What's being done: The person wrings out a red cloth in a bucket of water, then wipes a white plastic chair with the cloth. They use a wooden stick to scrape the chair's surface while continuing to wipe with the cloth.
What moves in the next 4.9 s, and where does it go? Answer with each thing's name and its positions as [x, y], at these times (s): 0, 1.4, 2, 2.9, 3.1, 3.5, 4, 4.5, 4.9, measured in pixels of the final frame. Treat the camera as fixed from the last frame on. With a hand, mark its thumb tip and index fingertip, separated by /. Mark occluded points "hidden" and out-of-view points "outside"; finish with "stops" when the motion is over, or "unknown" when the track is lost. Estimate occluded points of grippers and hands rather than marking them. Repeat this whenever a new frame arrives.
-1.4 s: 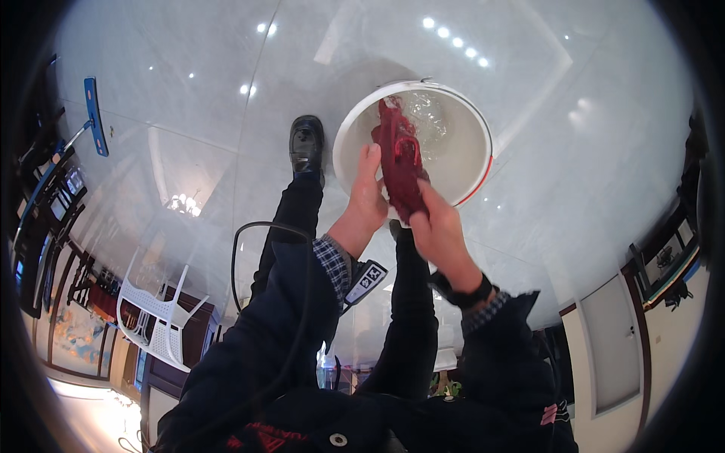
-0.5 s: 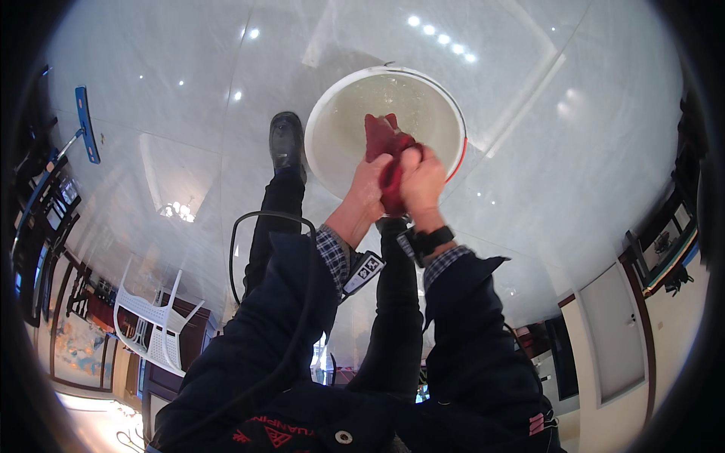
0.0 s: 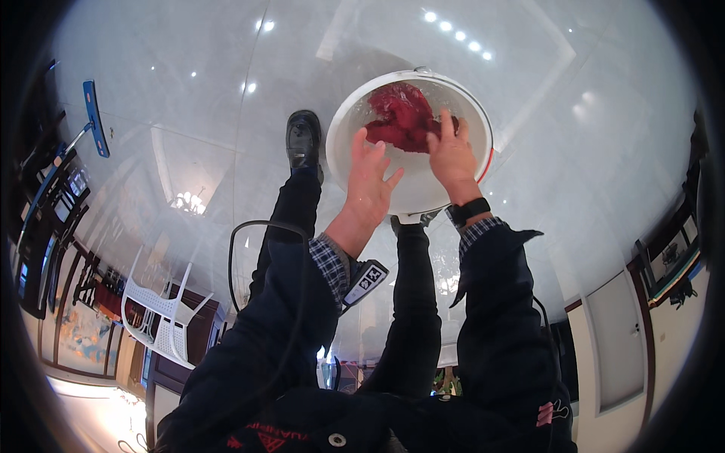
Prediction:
red cloth: [408, 120] [404, 155] [420, 141] [408, 131] [406, 168] [404, 148] [406, 154] [390, 139] [400, 149]
left hand: [380, 142]/[361, 131] [397, 157]/[408, 152] [397, 140]/[392, 133] [379, 138]/[383, 144] [383, 128]/[407, 126] [406, 146]/[419, 140] [400, 145]/[399, 135] [408, 165]/[392, 156] [419, 184]/[414, 179]
right hand: [430, 137]/[443, 109] [391, 167]/[392, 175] [454, 127]/[462, 131] [422, 171]/[420, 144] [421, 226]/[415, 199] [386, 173]/[397, 179] [428, 128]/[434, 132] [410, 151]/[395, 158] [415, 164]/[404, 158]

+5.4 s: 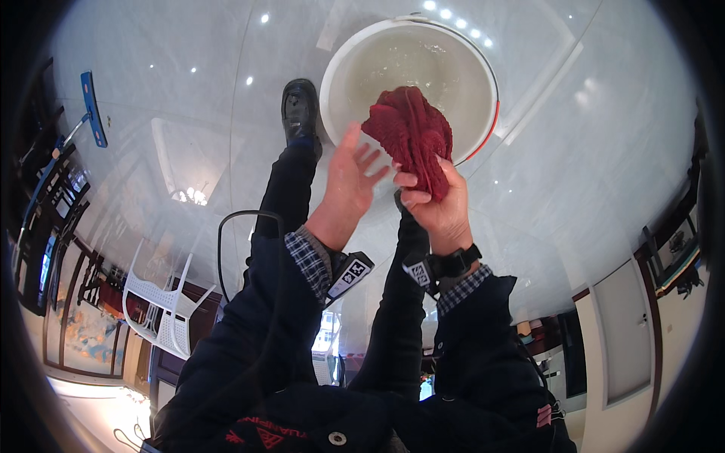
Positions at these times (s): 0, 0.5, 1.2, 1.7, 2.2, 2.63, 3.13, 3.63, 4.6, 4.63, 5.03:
red cloth: [412, 136] [392, 170] [379, 125] [381, 122] [403, 147] [401, 143] [395, 123] [374, 104] [419, 173] [418, 175] [414, 118]
left hand: [349, 123]/[361, 124] [373, 129]/[408, 129] [390, 127]/[379, 93] [394, 123]/[383, 102] [344, 102]/[384, 104] [364, 104]/[424, 107] [410, 124]/[413, 117] [392, 119]/[392, 104] [391, 115]/[414, 98] [392, 116]/[415, 103] [354, 82]/[393, 86]
right hand: [434, 155]/[410, 143] [418, 198]/[382, 200] [396, 169]/[396, 160] [380, 166]/[381, 130] [451, 165]/[398, 143] [443, 165]/[391, 151] [389, 181]/[381, 179] [370, 176]/[390, 154] [441, 206]/[409, 173] [451, 197]/[415, 171] [429, 134]/[420, 110]

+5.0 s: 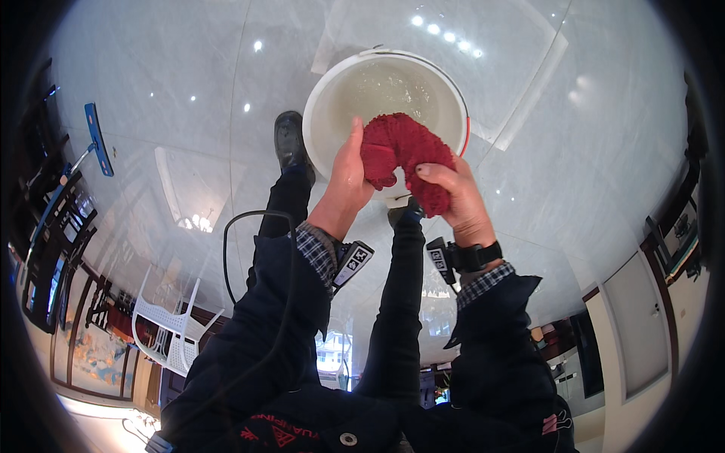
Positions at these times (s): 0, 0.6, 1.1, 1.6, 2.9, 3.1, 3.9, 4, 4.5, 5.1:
red cloth: [408, 149] [410, 169] [405, 201] [396, 184] [419, 176] [390, 205] [400, 178] [400, 173] [386, 169] [393, 219]
left hand: [352, 119]/[388, 120] [382, 124]/[411, 123] [399, 159]/[420, 139] [399, 153]/[394, 146] [363, 129]/[380, 109] [359, 157]/[416, 121] [408, 165]/[400, 153] [405, 159]/[395, 147] [388, 152]/[377, 142] [352, 145]/[428, 143]
right hand: [421, 165]/[413, 142] [406, 190]/[397, 165] [427, 214]/[384, 195] [377, 203]/[382, 193] [429, 192]/[395, 188] [432, 231]/[366, 231] [373, 219]/[384, 207] [371, 211]/[386, 195] [367, 201]/[390, 178] [437, 226]/[366, 249]

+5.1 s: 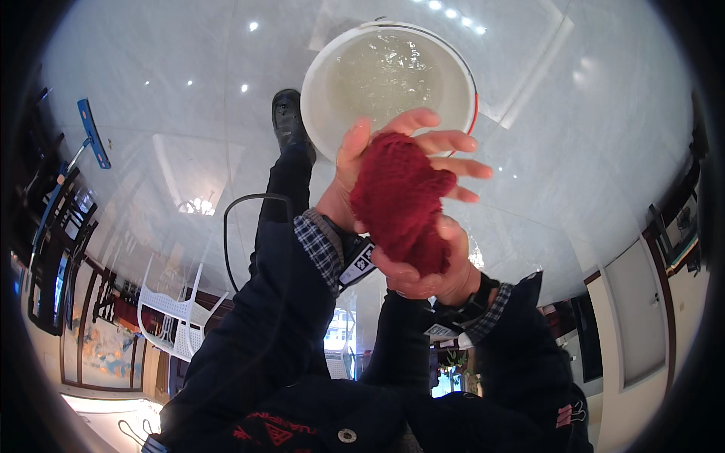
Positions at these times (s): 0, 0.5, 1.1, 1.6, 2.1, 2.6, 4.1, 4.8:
red cloth: [401, 199] [410, 197] [410, 161] [400, 160] [406, 211] [427, 215] [399, 161] [431, 159]
left hand: [355, 119]/[440, 116] [431, 155]/[428, 157] [414, 131]/[408, 132] [396, 116]/[392, 116] [377, 125]/[452, 118] [436, 153]/[434, 176] [384, 111]/[393, 130] [384, 98]/[422, 101]
right hand: [448, 207]/[372, 232] [409, 231]/[401, 221] [374, 189]/[391, 170] [373, 178]/[395, 158] [455, 225]/[374, 229] [433, 243]/[408, 235] [390, 185]/[412, 150] [451, 165]/[418, 175]

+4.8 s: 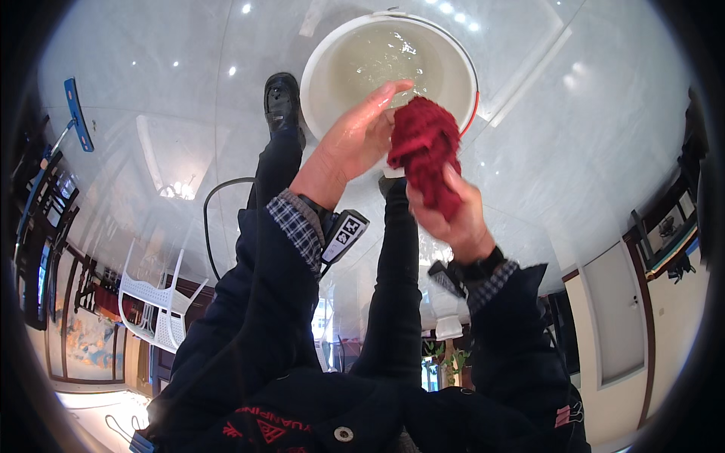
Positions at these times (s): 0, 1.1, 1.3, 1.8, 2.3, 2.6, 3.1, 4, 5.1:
red cloth: [426, 149] [443, 143] [435, 131] [446, 145] [508, 352] [516, 418] hidden outside [155, 434]
left hand: [383, 86]/[420, 91] [452, 139]/[440, 143] [443, 125]/[432, 130] [450, 127]/[416, 102] [456, 378]/[515, 299] outside unknown
right hand: [445, 157]/[411, 165] [404, 189]/[413, 189] [398, 175]/[413, 167] [432, 176]/[461, 156] [563, 365]/[528, 332] [598, 371]/[581, 319] unknown

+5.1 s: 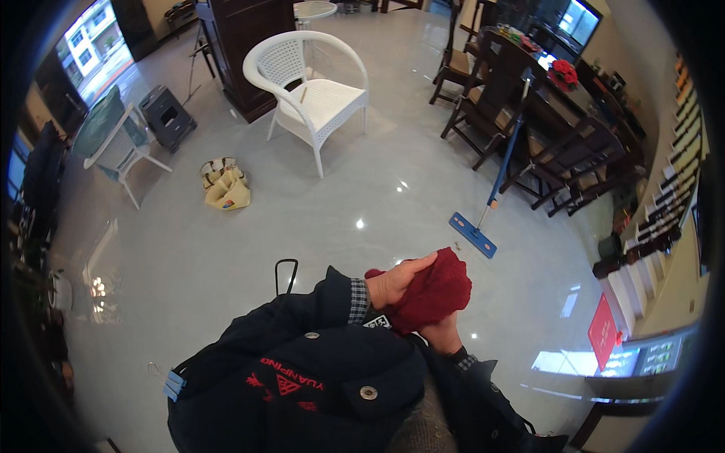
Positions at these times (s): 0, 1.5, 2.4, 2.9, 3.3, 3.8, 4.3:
red cloth: [432, 292] [319, 77] [264, 91] [252, 69] [265, 54] [319, 46] [359, 67]
left hand: [435, 253]/[455, 264] [276, 112]/[284, 115] [240, 81]/[253, 83] [243, 91]/[255, 87] [246, 89]/[249, 96] stops
right hand: [407, 305]/[423, 273] [321, 73]/[315, 76] [265, 96]/[257, 92] [244, 70]/[243, 69] [256, 49]/[256, 49] [318, 35]/[324, 40] [363, 51]/[366, 54]

